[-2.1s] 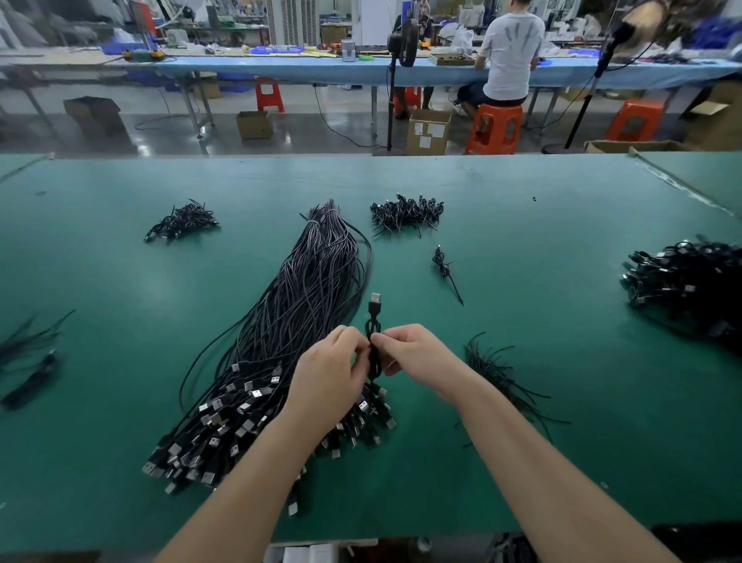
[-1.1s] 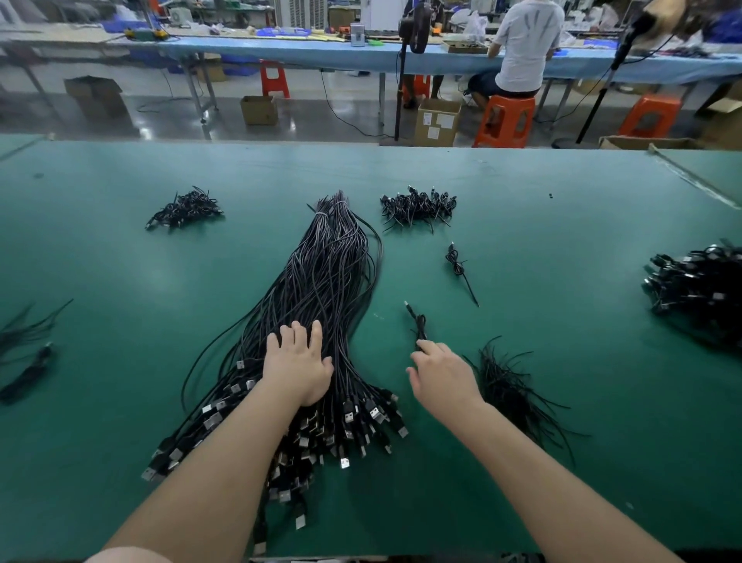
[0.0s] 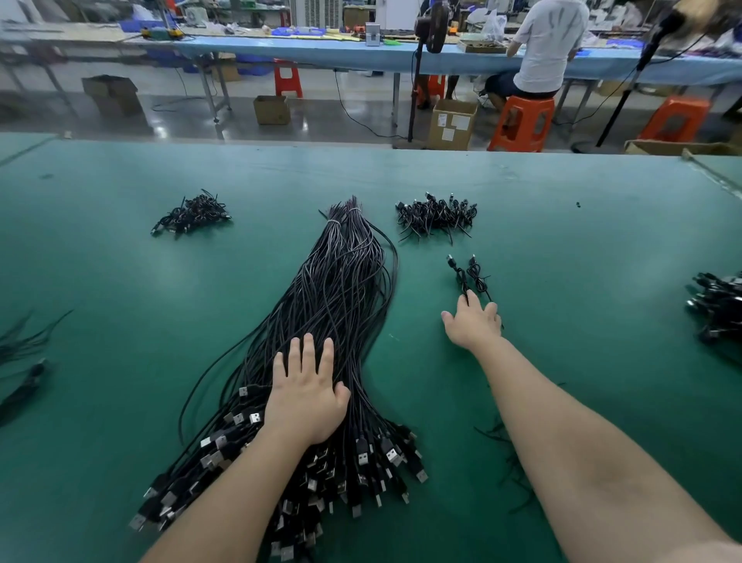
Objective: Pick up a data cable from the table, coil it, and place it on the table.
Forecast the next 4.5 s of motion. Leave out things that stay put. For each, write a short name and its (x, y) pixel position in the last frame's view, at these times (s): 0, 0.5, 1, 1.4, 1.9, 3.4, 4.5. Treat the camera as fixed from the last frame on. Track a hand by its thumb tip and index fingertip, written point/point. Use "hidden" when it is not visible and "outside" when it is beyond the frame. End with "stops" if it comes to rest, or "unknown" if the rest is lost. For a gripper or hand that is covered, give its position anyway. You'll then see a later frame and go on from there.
black USB data cable: hidden hidden (360, 377) (369, 372) (373, 386) (431, 270) (418, 383)
left hand: (340, 377)/(325, 333) (340, 377)/(325, 334) (338, 375)/(325, 333) (338, 374)/(324, 334) (338, 373)/(325, 334) (317, 321)/(315, 334) (390, 293)/(422, 314)
right hand: (446, 311)/(466, 296) (386, 340)/(399, 357) (364, 399)/(376, 406) (384, 379)/(385, 392) (392, 419)/(408, 448) (607, 205)/(626, 215) (398, 328)/(378, 339)

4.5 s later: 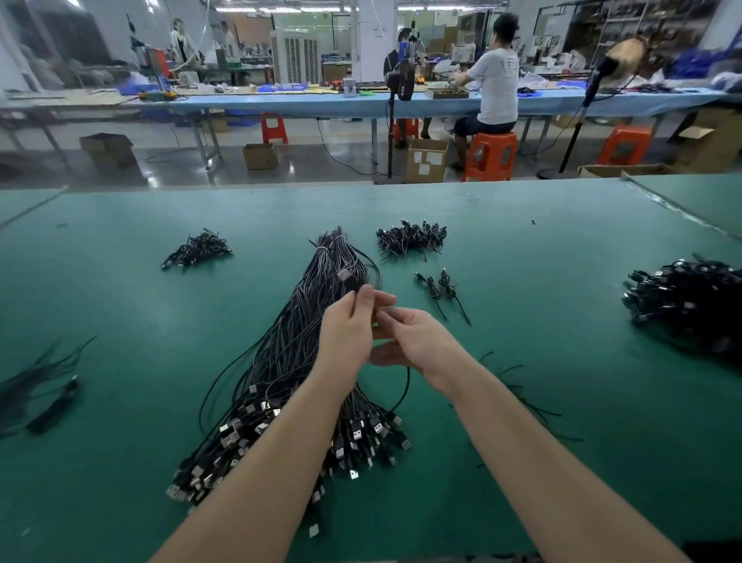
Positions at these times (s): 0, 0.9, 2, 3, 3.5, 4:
black USB data cable: (392, 354) (389, 354) (359, 341) (349, 337) (353, 355) (348, 354)
left hand: (367, 288)/(391, 301) (377, 340)/(399, 367) (339, 290)/(369, 291) (330, 295)/(354, 292) (365, 323)/(392, 343) (345, 329)/(368, 338)
right hand: (374, 314)/(360, 323) (379, 318)/(388, 339) (360, 354)/(357, 381) (358, 355)/(356, 383) (375, 320)/(395, 345) (354, 322)/(361, 347)

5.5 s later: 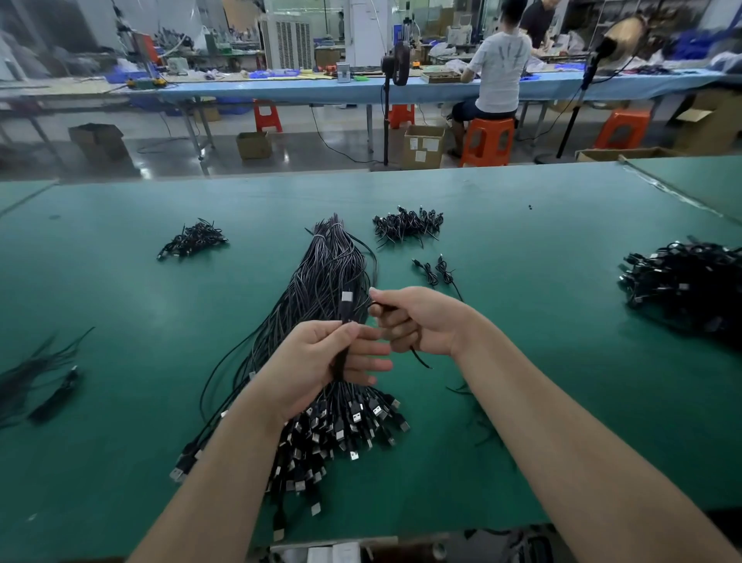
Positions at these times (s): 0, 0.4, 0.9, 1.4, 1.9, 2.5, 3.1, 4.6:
black USB data cable: (343, 346) (341, 336) (337, 329) (339, 331) (358, 327) (367, 333) (372, 336) (360, 358)
left hand: (356, 323)/(378, 338) (340, 306)/(366, 313) (326, 293)/(345, 293) (337, 296)/(348, 296) (358, 307)/(375, 300) (369, 319)/(387, 323) (359, 328)/(372, 335) (357, 340)/(359, 352)
right hand: (368, 292)/(377, 313) (349, 307)/(355, 331) (349, 341)/(350, 363) (352, 347)/(347, 349) (346, 353)/(339, 319) (361, 362)/(358, 347) (366, 355)/(375, 352) (368, 354)/(372, 383)

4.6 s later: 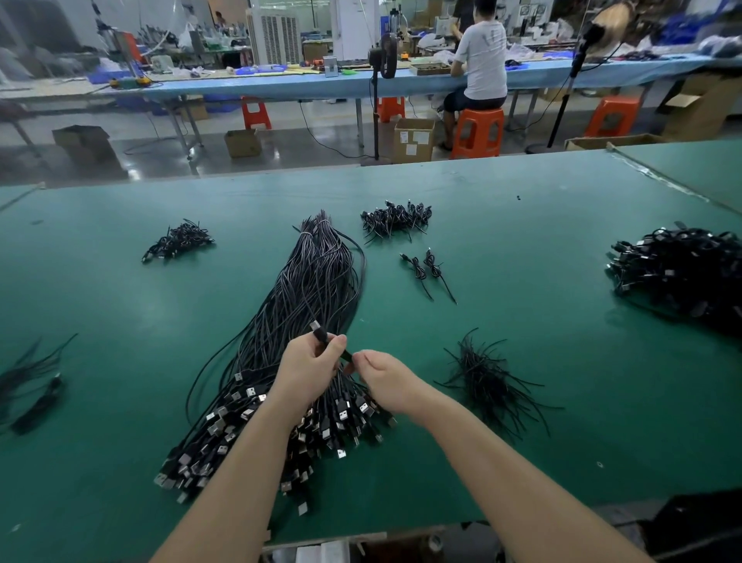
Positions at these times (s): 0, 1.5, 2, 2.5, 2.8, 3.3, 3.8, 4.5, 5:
black USB data cable: (344, 355) hidden hidden (380, 362) (382, 362) (359, 356) (368, 352) (366, 365) (364, 367)
black twist tie: hidden hidden hidden (389, 313) (381, 328) (368, 352) (361, 358) (378, 355) (376, 355)

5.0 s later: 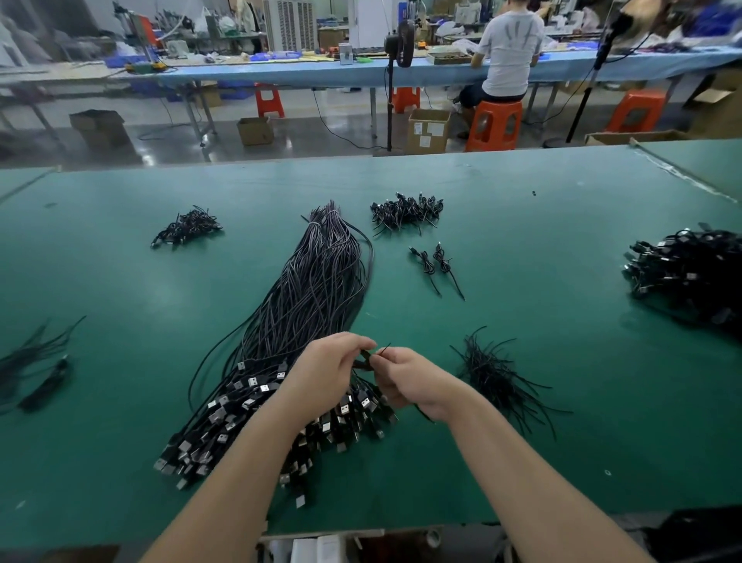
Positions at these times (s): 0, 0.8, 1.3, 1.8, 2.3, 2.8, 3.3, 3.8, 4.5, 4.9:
black USB data cable: (368, 362) (370, 352) (376, 352) (386, 346) (377, 340) (389, 349) (388, 343) (386, 353) (383, 330) (385, 342)
black twist tie: (380, 351) (373, 343) (374, 346) (384, 337) (378, 331) (387, 339) (386, 334) (385, 344) (383, 332) (383, 342)
left hand: (354, 348)/(373, 340) (369, 352)/(373, 352) (371, 353)/(371, 349) (380, 346)/(374, 345) (375, 342)/(372, 338) (381, 346)/(377, 350) (376, 339)/(376, 341) (384, 353)/(379, 346) (381, 340)/(378, 331) (376, 342)/(378, 339)
right hand: (371, 357)/(378, 370) (378, 350)/(371, 370) (382, 345)/(365, 353) (379, 337)/(366, 349) (379, 333)/(369, 338) (380, 342)/(376, 350) (381, 334)/(376, 340) (380, 347)/(388, 350) (384, 332)/(387, 330) (382, 347)/(371, 332)

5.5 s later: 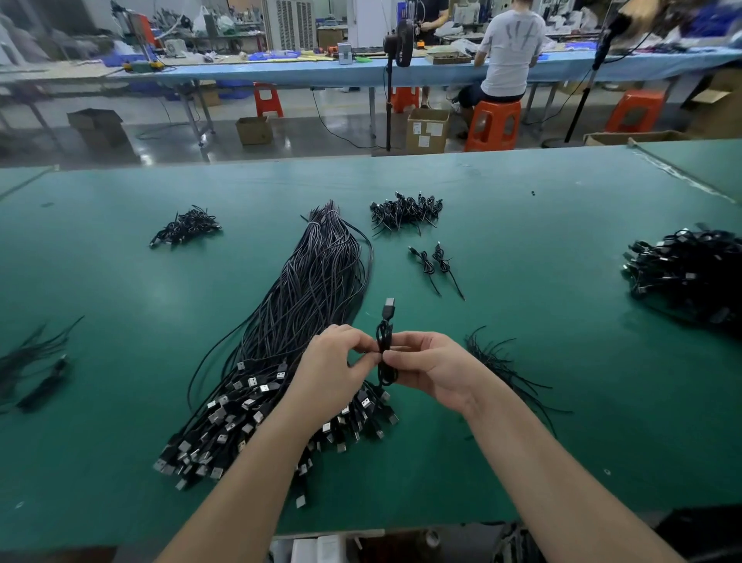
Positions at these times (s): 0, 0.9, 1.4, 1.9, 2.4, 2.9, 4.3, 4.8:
black USB data cable: (385, 351) (377, 346) (390, 347) (377, 344) (372, 342) (401, 358) (386, 339) (388, 356)
black twist tie: (383, 352) (372, 343) (377, 346) (372, 341) (371, 342) hidden (375, 341) (382, 352)
left hand: (377, 351)/(379, 349) (368, 342)/(369, 349) (363, 345)/(367, 351) (364, 344)/(368, 348) (366, 343)/(369, 349) (369, 363)/(375, 363) (367, 346)/(363, 355) (376, 354)/(373, 363)
right hand: (383, 360)/(375, 347) (374, 336)/(370, 330) (378, 339)/(373, 347) (371, 334)/(374, 333) (375, 345)/(369, 332) (375, 345)/(387, 352) (382, 332)/(368, 340) (376, 337)/(380, 333)

